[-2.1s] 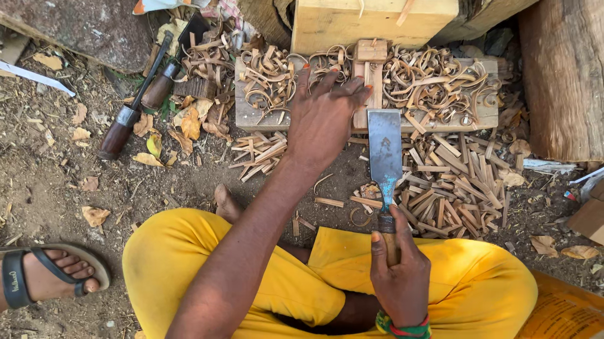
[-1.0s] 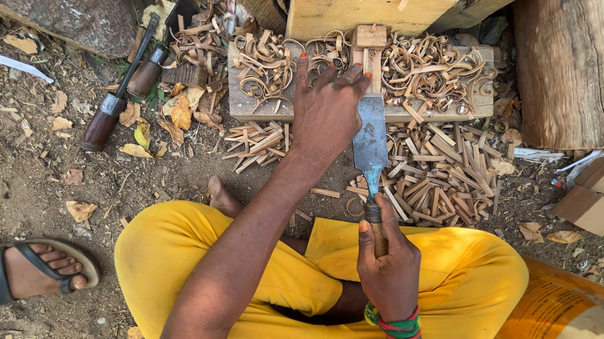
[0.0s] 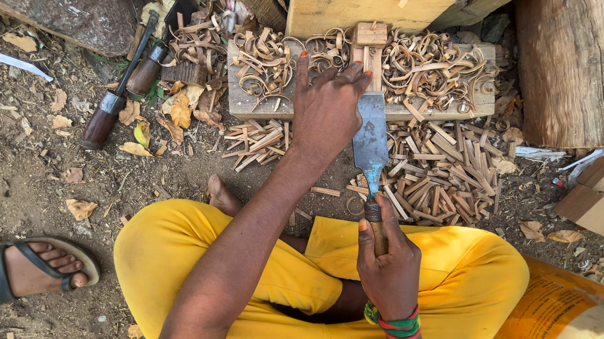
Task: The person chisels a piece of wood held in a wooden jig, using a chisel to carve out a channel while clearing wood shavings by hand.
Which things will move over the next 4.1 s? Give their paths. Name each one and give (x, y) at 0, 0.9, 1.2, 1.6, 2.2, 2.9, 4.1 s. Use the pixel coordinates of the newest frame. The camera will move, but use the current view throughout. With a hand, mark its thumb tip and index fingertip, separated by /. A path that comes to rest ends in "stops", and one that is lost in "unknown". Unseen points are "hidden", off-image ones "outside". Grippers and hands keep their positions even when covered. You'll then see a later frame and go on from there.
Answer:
wide flat chisel with wooden handle: (372, 169) (367, 176) (369, 171) (369, 170) (370, 170) (380, 168) (361, 123)
left hand: (341, 103)/(365, 78) (349, 115)/(368, 78) (349, 109)/(367, 77) (349, 111)/(366, 76) (350, 111)/(367, 78) (348, 102)/(363, 77) (418, 127)/(447, 126)
right hand: (362, 222)/(379, 196) (360, 228)/(376, 199) (361, 222)/(376, 195) (361, 222)/(377, 196) (361, 222)/(377, 196) (380, 218)/(388, 195) (353, 177)/(359, 152)

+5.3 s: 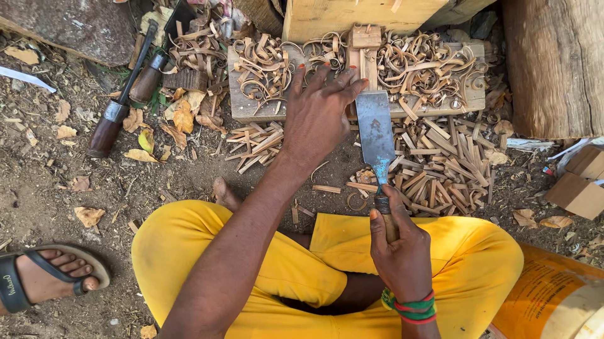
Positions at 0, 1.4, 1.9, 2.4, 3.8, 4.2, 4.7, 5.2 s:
wide flat chisel with wooden handle: (380, 166) (414, 167) (387, 160) (387, 167) (369, 166) stops
left hand: (335, 110)/(363, 83) (354, 95)/(368, 77) (339, 100)/(354, 90) (327, 97)/(355, 80) (336, 109)/(359, 78) (338, 109)/(359, 80) (342, 114)/(357, 80) (341, 108)/(359, 75)
right hand: (372, 213)/(384, 188) (398, 210)/(412, 185) (376, 201)/(396, 177) (377, 217)/(394, 188) (361, 215)/(374, 187) stops

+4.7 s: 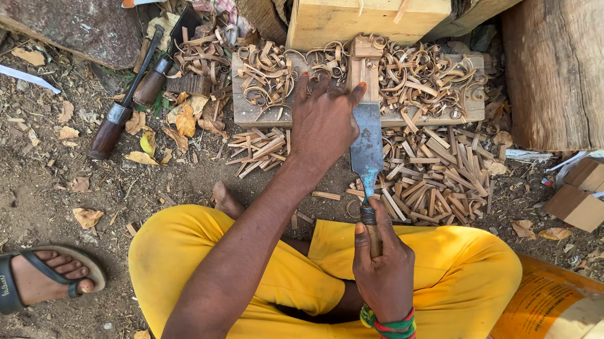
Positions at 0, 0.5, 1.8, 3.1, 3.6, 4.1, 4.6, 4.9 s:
wide flat chisel with wooden handle: (368, 175) (368, 175) (405, 184) (387, 177) (378, 177) (377, 172) (374, 150) (366, 129)
left hand: (343, 122)/(359, 89) (343, 116)/(361, 84) (341, 114)/(368, 91) (357, 103)/(363, 82) (348, 98)/(363, 77) (340, 106)/(362, 80) (368, 136)/(368, 109) (365, 106)/(367, 95)
right hand: (360, 226)/(372, 199) (359, 226)/(371, 196) (391, 224)/(402, 201) (374, 223)/(387, 200) (367, 228)/(385, 200) (371, 222)/(383, 194) (365, 197)/(377, 168) (358, 177)/(369, 150)

